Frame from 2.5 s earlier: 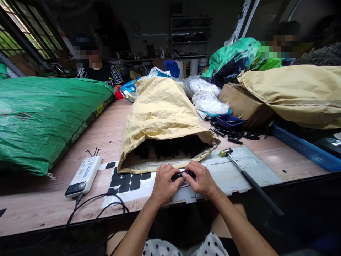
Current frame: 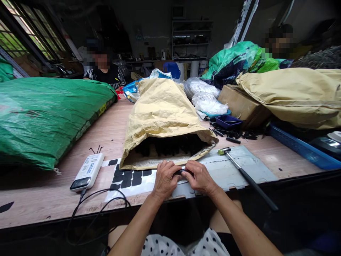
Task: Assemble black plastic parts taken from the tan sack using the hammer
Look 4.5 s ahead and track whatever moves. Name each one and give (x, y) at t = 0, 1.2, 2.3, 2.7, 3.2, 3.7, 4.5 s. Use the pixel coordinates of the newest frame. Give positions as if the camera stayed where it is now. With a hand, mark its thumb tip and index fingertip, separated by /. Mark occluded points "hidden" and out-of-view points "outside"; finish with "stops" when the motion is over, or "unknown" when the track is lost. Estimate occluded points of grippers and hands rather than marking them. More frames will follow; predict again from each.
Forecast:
small hammer with black grip: (247, 177) (247, 177) (247, 176) (234, 177) (214, 191) (214, 190) (238, 172)
left hand: (179, 173)/(183, 170) (186, 224)/(189, 211) (180, 174)/(182, 170) (182, 174)/(183, 170) (182, 174)/(184, 169) (182, 174)/(184, 170) (181, 171)/(183, 170)
right hand: (184, 172)/(187, 176) (196, 157)/(195, 156) (232, 160)/(235, 159) (223, 165)/(223, 162) (205, 180)/(196, 167) (203, 179)/(195, 166) (195, 171)/(193, 167)

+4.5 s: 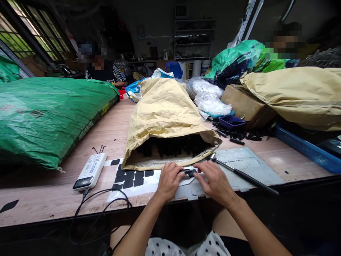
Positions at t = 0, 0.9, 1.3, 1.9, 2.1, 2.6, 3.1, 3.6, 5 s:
right hand: (199, 172)/(196, 168) (187, 175)/(190, 177) (186, 174)/(189, 175) (186, 176)/(190, 174) (188, 174)/(191, 175) (188, 174)/(188, 173) (189, 173)/(190, 174) (186, 172)/(190, 177) (197, 164)/(198, 166)

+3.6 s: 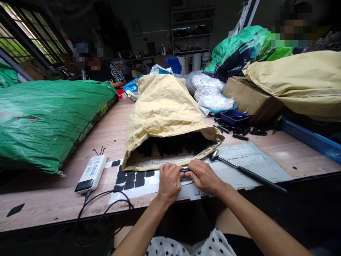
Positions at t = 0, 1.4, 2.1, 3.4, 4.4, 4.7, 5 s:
small hammer with black grip: (247, 173) (247, 173) (247, 173) (247, 172) (224, 200) (230, 192) (261, 179)
right hand: (187, 171)/(191, 176) (198, 162)/(200, 164) (200, 163)/(201, 165) (232, 166)/(235, 164) (212, 187)/(201, 172) (220, 180)/(211, 167) (246, 166)/(242, 157)

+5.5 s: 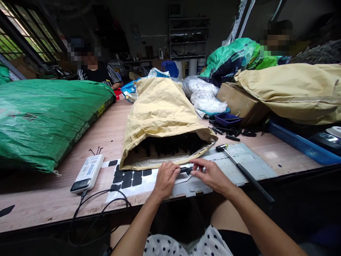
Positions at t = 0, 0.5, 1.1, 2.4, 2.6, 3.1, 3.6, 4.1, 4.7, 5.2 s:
left hand: (180, 168)/(182, 171) (180, 168)/(182, 173) (183, 171)/(184, 172) (183, 172)/(184, 172) (183, 174)/(184, 173) stops
right hand: (194, 170)/(190, 162) (185, 172)/(185, 170) (189, 172)/(190, 173) (189, 174)/(190, 174) (188, 173)/(191, 176) (198, 169)/(197, 165) (204, 166)/(203, 167) stops

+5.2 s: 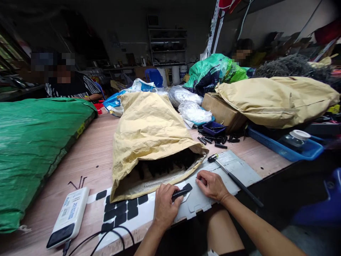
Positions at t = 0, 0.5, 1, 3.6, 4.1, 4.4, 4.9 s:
left hand: (181, 196)/(181, 193) (182, 197)/(180, 194) (182, 194)/(179, 192) (196, 236)/(198, 234) unknown

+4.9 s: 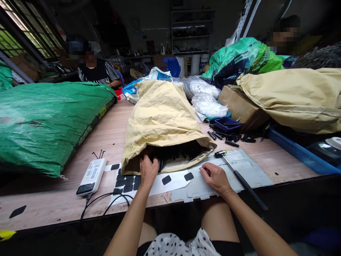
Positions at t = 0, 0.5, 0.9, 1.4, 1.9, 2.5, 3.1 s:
small hammer with black grip: (241, 179) (241, 179) (246, 181) (218, 199) (212, 203) (224, 194) (231, 186)
black plastic clip: hidden (148, 164) (183, 178) (180, 177) (179, 177) (180, 178) (180, 175)
left hand: (154, 157)/(150, 152) (152, 163)/(151, 160) (183, 181)/(185, 174) (182, 180)/(182, 176) (181, 180)/(182, 176) (179, 181)/(181, 177) (179, 176)/(181, 175)
right hand: (202, 168)/(204, 173) (226, 165)/(228, 160) (234, 166)/(233, 166) (205, 187)/(201, 180) (199, 189)/(191, 176) (210, 181)/(207, 171) (217, 171)/(214, 165)

